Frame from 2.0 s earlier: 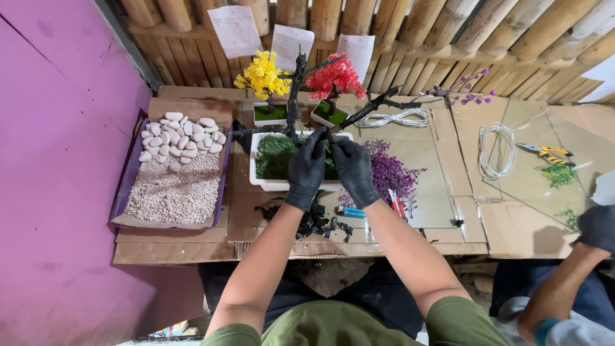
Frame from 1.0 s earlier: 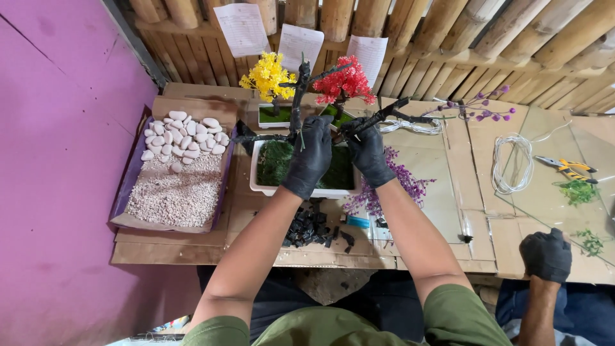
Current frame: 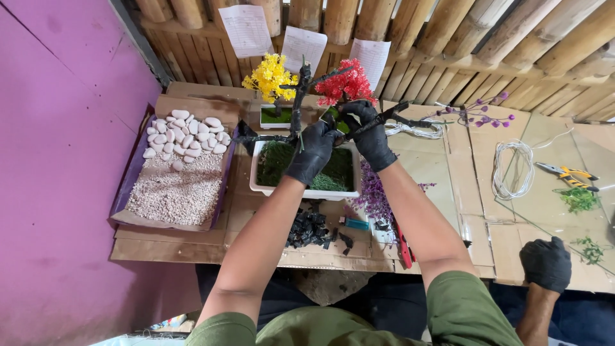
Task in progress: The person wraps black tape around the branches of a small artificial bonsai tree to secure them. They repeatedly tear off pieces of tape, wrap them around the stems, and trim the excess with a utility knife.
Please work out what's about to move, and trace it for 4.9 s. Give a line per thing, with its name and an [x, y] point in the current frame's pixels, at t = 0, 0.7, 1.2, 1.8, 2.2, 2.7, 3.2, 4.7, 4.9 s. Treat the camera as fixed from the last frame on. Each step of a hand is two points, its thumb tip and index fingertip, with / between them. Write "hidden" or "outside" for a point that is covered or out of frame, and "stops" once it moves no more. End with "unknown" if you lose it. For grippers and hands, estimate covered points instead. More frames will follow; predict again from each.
strip of black tape: [340, 125] [346, 162] [341, 152] [339, 150] [339, 149] [340, 141] [340, 136] [337, 144] [338, 145]
left hand: [340, 125]/[336, 131] [332, 136]/[328, 137] [339, 153]/[337, 147] [335, 163]/[339, 154] [328, 149]/[334, 139] [333, 138]/[335, 135] [332, 132]/[333, 130] [334, 134]/[338, 137] [339, 141]/[340, 138]
right hand: [340, 118]/[338, 109] [362, 182]/[360, 173] [350, 150]/[337, 154] [338, 153]/[338, 154] [340, 154]/[340, 155] [344, 142]/[346, 142] [343, 139]/[341, 128] [333, 151]/[334, 149] [336, 151]/[334, 148]

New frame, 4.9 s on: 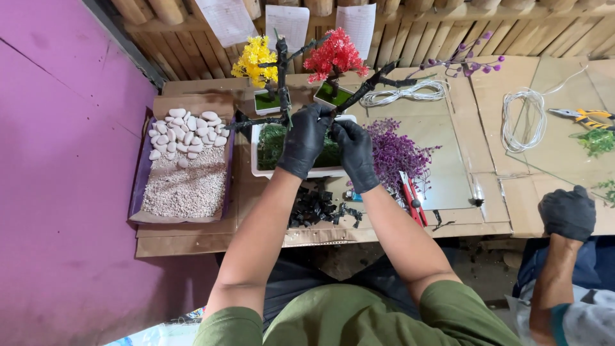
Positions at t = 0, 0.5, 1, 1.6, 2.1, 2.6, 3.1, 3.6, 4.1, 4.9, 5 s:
blue lighter: [354, 196] [354, 196] [357, 191] [361, 138] [352, 120] [360, 125] [359, 130] [353, 130] [348, 126] [379, 140] [390, 136]
left hand: [332, 115]/[333, 111] [337, 111]/[335, 115] [331, 114]/[334, 105] [335, 113]/[333, 112] [331, 117]/[330, 111] [331, 114]/[331, 110] [332, 116]/[331, 112] [331, 117]/[331, 113] [331, 116]/[332, 111] [339, 142]/[326, 109] [328, 148]/[319, 118]
right hand: [330, 125]/[328, 123] [377, 159]/[378, 155] [358, 195]/[359, 188] [342, 144]/[351, 141] [330, 122]/[333, 117] [336, 125]/[343, 134] [339, 134]/[349, 139] [334, 134]/[343, 136] [330, 133]/[340, 133] [353, 151]/[358, 144] [358, 141]/[364, 140]

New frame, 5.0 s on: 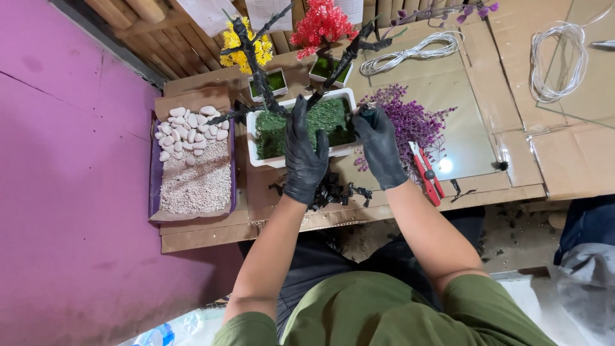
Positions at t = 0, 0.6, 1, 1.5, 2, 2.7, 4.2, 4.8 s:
blue lighter: [366, 111] [338, 111] [327, 111] [392, 125] [372, 175] [355, 179] [366, 176] [366, 176]
left hand: [318, 130]/[300, 100] [280, 128]/[282, 128] [280, 127]/[279, 131] [276, 128]/[278, 126] [276, 131]/[278, 133] [272, 127]/[274, 131] [276, 130]/[276, 132] [277, 130]/[275, 130]
right hand: [349, 118]/[354, 117] [335, 102]/[338, 96] [332, 102]/[333, 97] [387, 126]/[389, 128] [377, 181]/[376, 169] [360, 180]/[360, 170] [336, 177]/[324, 164] [328, 180]/[320, 168]

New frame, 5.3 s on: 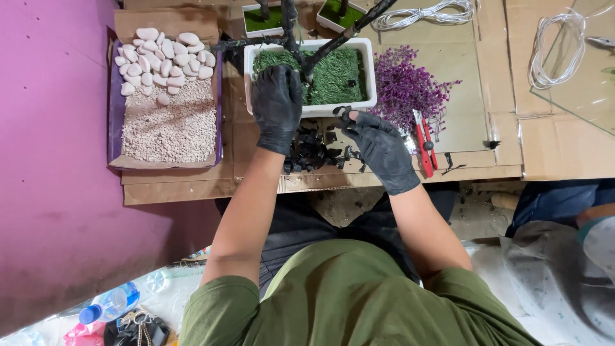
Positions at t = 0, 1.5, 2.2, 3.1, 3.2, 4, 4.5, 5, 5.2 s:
strip of black tape: [343, 114] [389, 128] [381, 118] [358, 84] [357, 75] [342, 49] [342, 38] stops
left hand: [293, 71]/[290, 75] [349, 141]/[349, 141] [355, 105]/[356, 105] [353, 78]/[352, 76] [352, 69]/[349, 64] [336, 70]/[335, 49] [337, 63]/[336, 28] [335, 66]/[335, 33] [337, 65]/[336, 34]
right hand: [361, 131]/[358, 116] [443, 113]/[448, 94] [422, 132]/[434, 119] [360, 99]/[362, 90] [361, 89]/[365, 82] [337, 44]/[339, 35] [338, 44]/[339, 29] [334, 46]/[341, 37] [340, 47]/[347, 40]

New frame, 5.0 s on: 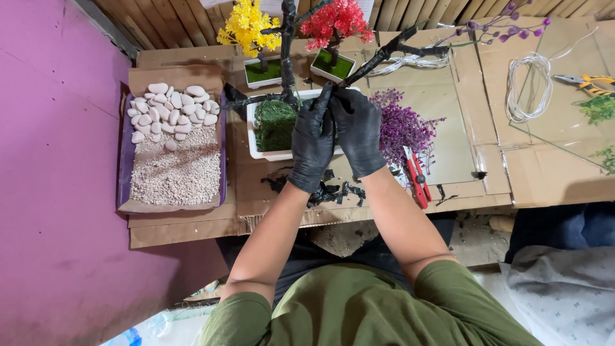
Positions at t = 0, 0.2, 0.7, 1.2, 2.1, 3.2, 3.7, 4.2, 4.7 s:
strip of black tape: [333, 91] [336, 93] [332, 97] [337, 97] [344, 101] [345, 99] [346, 102] [346, 97] [346, 88]
left hand: [329, 112]/[329, 86] [332, 112]/[329, 87] [327, 105]/[327, 92] [327, 98]/[325, 92] [338, 93]/[335, 87] [336, 86]/[338, 80] stops
right hand: [328, 97]/[334, 89] [333, 98]/[339, 91] [329, 101]/[328, 94] [341, 105]/[339, 96] [346, 113]/[347, 107] [349, 109]/[353, 101] [348, 114]/[351, 109] [349, 103]/[351, 101] [347, 84]/[348, 83]

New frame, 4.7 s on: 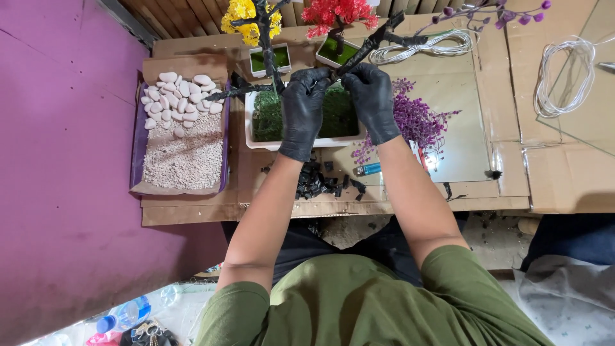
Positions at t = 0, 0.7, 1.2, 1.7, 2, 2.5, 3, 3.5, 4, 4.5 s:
strip of black tape: [337, 78] [331, 69] [329, 63] [331, 45] [328, 65] [318, 56] [330, 47] [329, 47] [315, 85] [342, 90]
left hand: [326, 77]/[327, 71] [325, 74]/[329, 70] [329, 68]/[330, 64] [330, 71]/[333, 67] [327, 70]/[332, 63] [303, 59]/[316, 52] [318, 55]/[323, 47] [316, 56]/[323, 47] [325, 70]/[331, 70] [328, 69]/[337, 65]
right hand: [341, 74]/[342, 73] [331, 61]/[327, 56] [322, 60]/[322, 56] [333, 20]/[332, 17] [398, 49]/[401, 40] [320, 70]/[318, 57] [331, 54]/[325, 39] [316, 65]/[301, 26] [327, 112]/[304, 87] [368, 118]/[331, 112]

